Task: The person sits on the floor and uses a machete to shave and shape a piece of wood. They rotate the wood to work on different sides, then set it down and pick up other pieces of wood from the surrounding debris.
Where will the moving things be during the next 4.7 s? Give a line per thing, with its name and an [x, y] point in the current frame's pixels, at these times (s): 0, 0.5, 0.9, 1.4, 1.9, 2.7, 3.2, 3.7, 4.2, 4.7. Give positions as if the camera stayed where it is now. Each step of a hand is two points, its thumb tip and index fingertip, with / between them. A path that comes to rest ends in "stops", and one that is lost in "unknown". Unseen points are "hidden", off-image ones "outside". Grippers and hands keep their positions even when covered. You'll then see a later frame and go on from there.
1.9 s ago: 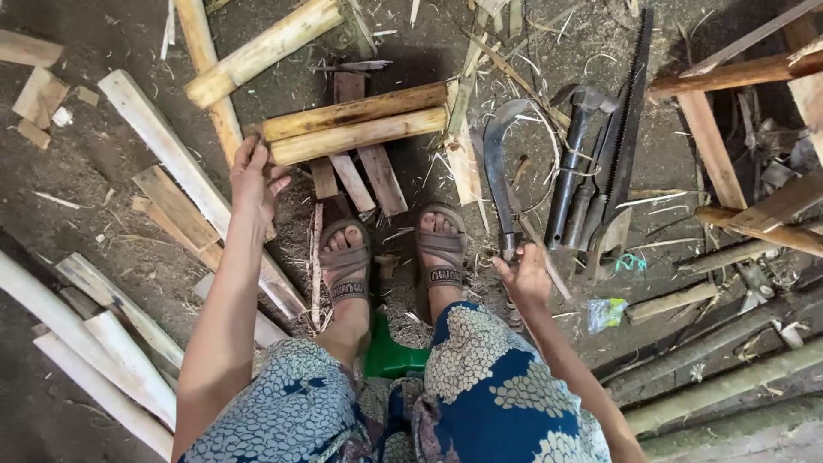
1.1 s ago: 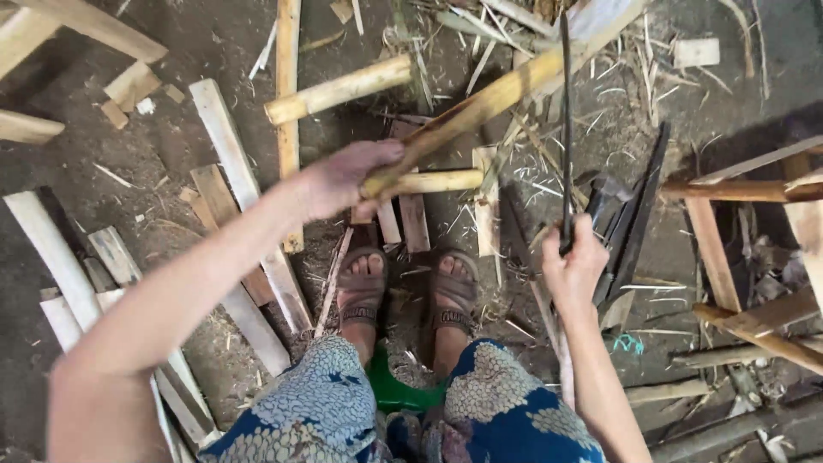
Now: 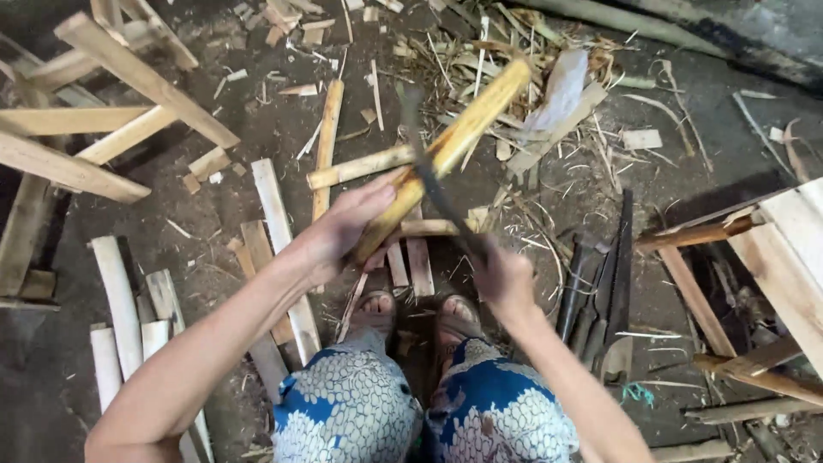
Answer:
curved machete with long handle: [463, 234] [587, 179] [499, 205] [521, 181] [595, 175] [490, 211] [591, 170] [548, 171] stops
yellow wooden stick with dark streak: [441, 157] [433, 175] [457, 154] [437, 170] [429, 180] [441, 161] [419, 168] [441, 172] [439, 182] [444, 170]
left hand: [391, 190]/[408, 174] [365, 227]/[379, 192] [405, 252]/[413, 193] [381, 265]/[387, 209] [359, 282]/[365, 220] [379, 256]/[389, 194] [339, 251]/[356, 199] [365, 256]/[374, 208] [356, 270]/[364, 224] [357, 241]/[370, 208]
right hand: [465, 253]/[470, 250] [571, 190]/[571, 196] [497, 225]/[500, 220] [518, 195]/[525, 201] [579, 177]/[582, 176] [491, 228]/[495, 229] [572, 183]/[577, 183] [539, 187]/[540, 190] [545, 189]/[547, 184] [540, 189]/[541, 188]

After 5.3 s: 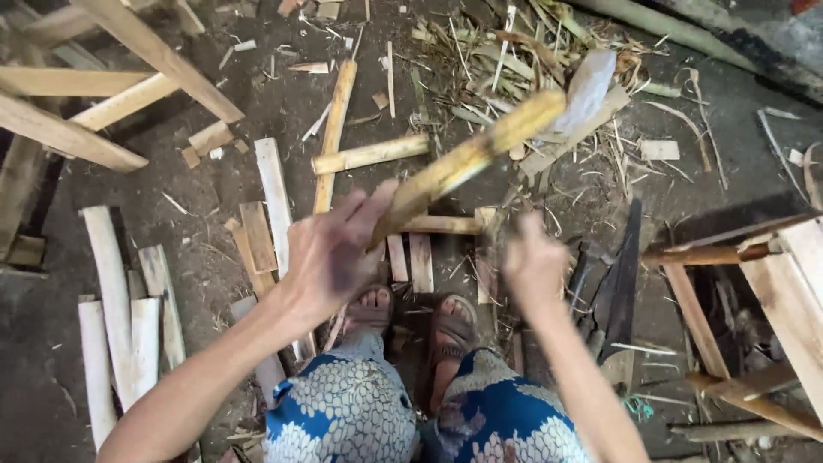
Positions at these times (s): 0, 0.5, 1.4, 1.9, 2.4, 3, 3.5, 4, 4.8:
curved machete with long handle: [511, 212] [494, 205] [552, 191] [538, 174] [482, 215] [537, 177] [546, 177] [468, 228] [569, 179]
yellow wooden stick with dark streak: [463, 163] [448, 163] [484, 152] [451, 167] [457, 155] [431, 180] [443, 187] [458, 152] [436, 195]
left hand: [380, 229]/[394, 191] [368, 243]/[380, 193] [419, 258]/[424, 193] [385, 253]/[399, 197] [394, 242]/[402, 184] [359, 262]/[383, 203] [349, 261]/[377, 221] [384, 206]/[410, 173] [356, 282]/[368, 229]
right hand: [510, 233]/[513, 220] [496, 234]/[496, 230] [540, 207]/[538, 210] [529, 197]/[530, 195] [485, 242]/[487, 232] [534, 201]/[532, 197] [532, 199]/[533, 200] [465, 247]/[474, 248] [551, 200]/[555, 200]

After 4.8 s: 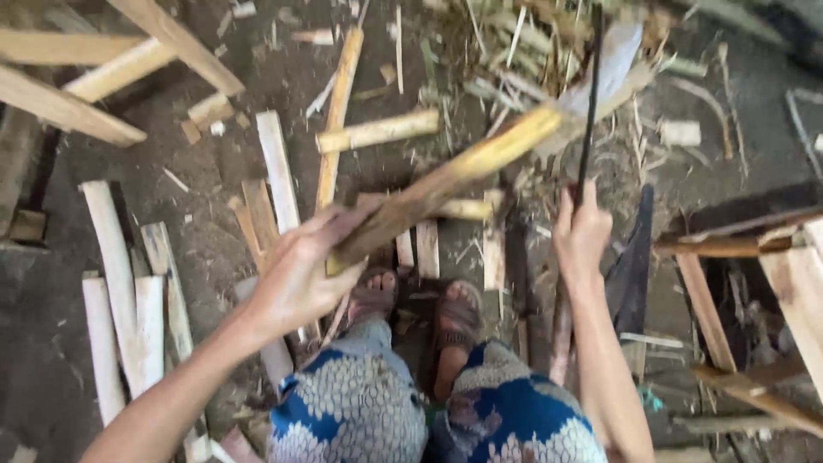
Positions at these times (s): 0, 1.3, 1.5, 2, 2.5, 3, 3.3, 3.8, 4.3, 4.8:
curved machete with long handle: [583, 170] [584, 162] [578, 184] [527, 190] [491, 216] [490, 220] [548, 184] [572, 172] [526, 199] [500, 211]
yellow wooden stick with dark streak: [446, 184] [448, 194] [459, 206] [395, 142] [463, 174] [428, 198] [417, 208] [428, 213] [441, 198] [436, 198]
left hand: [360, 273]/[374, 218] [370, 285]/[379, 229] [383, 283]/[391, 230] [445, 204]/[445, 157] [466, 221]/[471, 190] [433, 239]/[452, 193] [432, 231]/[430, 191] [427, 240]/[447, 193] [446, 167]/[465, 183] [446, 175]/[455, 199]
right hand: [563, 191]/[567, 192] [566, 185]/[562, 179] [555, 196]/[553, 199] [503, 217]/[516, 194] [485, 237]/[489, 230] [492, 250]/[497, 230] [542, 212]/[537, 206] [558, 195]/[553, 186] [518, 219]/[515, 215] [497, 231]/[500, 230]

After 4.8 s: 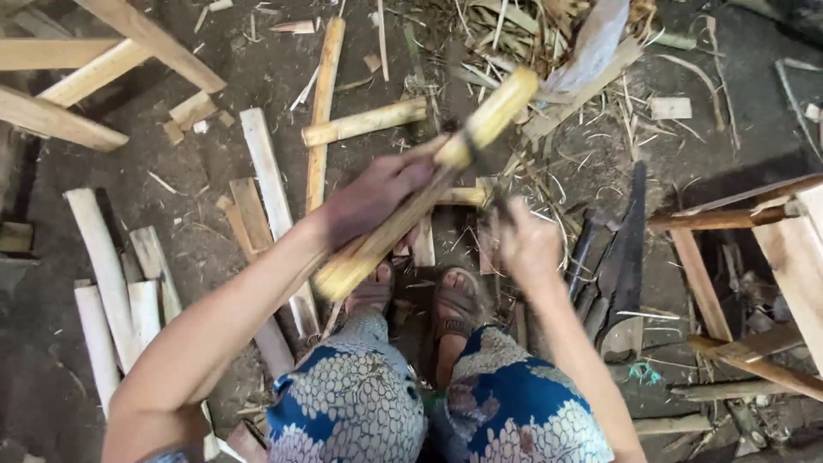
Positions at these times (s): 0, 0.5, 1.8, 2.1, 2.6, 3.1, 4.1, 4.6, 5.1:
curved machete with long handle: [495, 193] [468, 215] [554, 152] [452, 222] [455, 221] [478, 202] [536, 151] [536, 158] [468, 209]
yellow wooden stick with dark streak: [427, 184] [428, 179] [414, 213] [413, 166] [405, 167] [402, 179] [395, 226] [396, 222] [401, 198]
left hand: [436, 159]/[447, 184] [425, 168]/[445, 175] [410, 177]/[436, 218] [406, 145]/[419, 163] [399, 145]/[423, 150] [398, 153]/[420, 168] [395, 200]/[423, 197] [398, 193]/[421, 189] [416, 149]/[430, 172]
right hand: [492, 213]/[496, 212] [478, 243]/[483, 230] [543, 176]/[536, 172] [463, 251]/[465, 239] [462, 242]/[468, 240] [478, 228]/[482, 223] [526, 180]/[521, 173] [527, 168]/[525, 167] [480, 236]/[476, 227]

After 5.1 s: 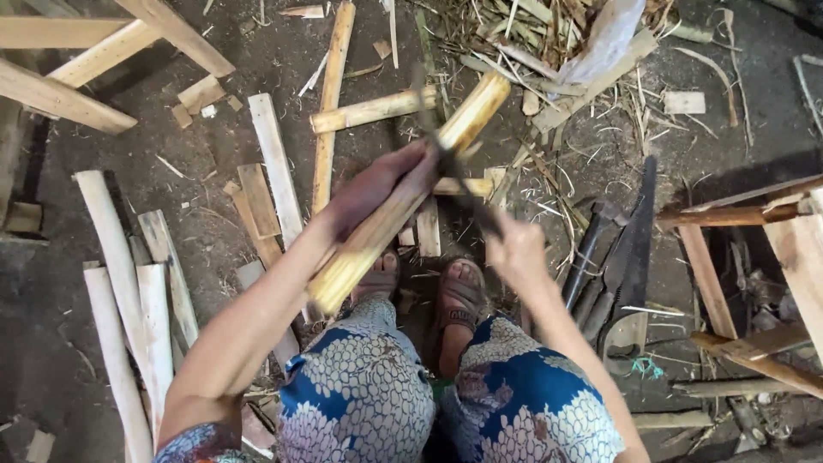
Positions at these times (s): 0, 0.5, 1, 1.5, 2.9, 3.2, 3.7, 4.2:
curved machete with long handle: [475, 206] [453, 219] [471, 203] [507, 192] [447, 240] [501, 187] [528, 169] [560, 160]
yellow wooden stick with dark streak: [410, 193] [401, 188] [395, 197] [399, 196] [443, 126] [459, 143] [402, 203] [318, 191]
left hand: [426, 143]/[439, 167] [413, 150]/[430, 165] [405, 159]/[429, 153] [404, 153]/[426, 145] [449, 75]/[475, 114] [471, 90]/[497, 95] [421, 171]/[432, 142] [322, 168]/[320, 142]
right hand: [486, 233]/[482, 224] [467, 246]/[468, 231] [475, 233]/[480, 221] [505, 212]/[505, 205] [465, 253]/[456, 254] [503, 193]/[494, 195] [523, 182]/[521, 181] [540, 179]/[538, 186]

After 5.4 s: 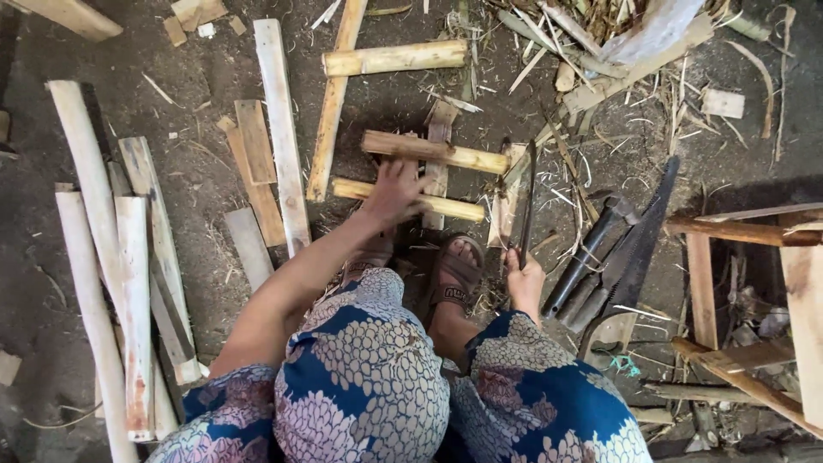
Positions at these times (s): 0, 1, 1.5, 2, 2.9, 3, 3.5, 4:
curved machete with long handle: [526, 234] [534, 185] [683, 151] [547, 147] [529, 153] [580, 130] [490, 185] [602, 118]
thick pale yellow wooden stick: [435, 152] [565, 93] [552, 149] [613, 75] [536, 94] [537, 115] [523, 80] [486, 135]
left hand: [426, 207]/[434, 174] [507, 108]/[519, 155] [458, 190]/[476, 174] [543, 84]/[574, 86] [483, 156]/[498, 104] [477, 154]/[495, 100] [462, 119]/[476, 122] [430, 181]/[449, 145]
right hand: [512, 250]/[506, 258] [536, 209]/[534, 212] [646, 153]/[645, 159] [549, 182]/[556, 166] [537, 181]/[543, 179] [568, 160]/[571, 155] [499, 210]/[506, 210] [585, 138]/[585, 135]

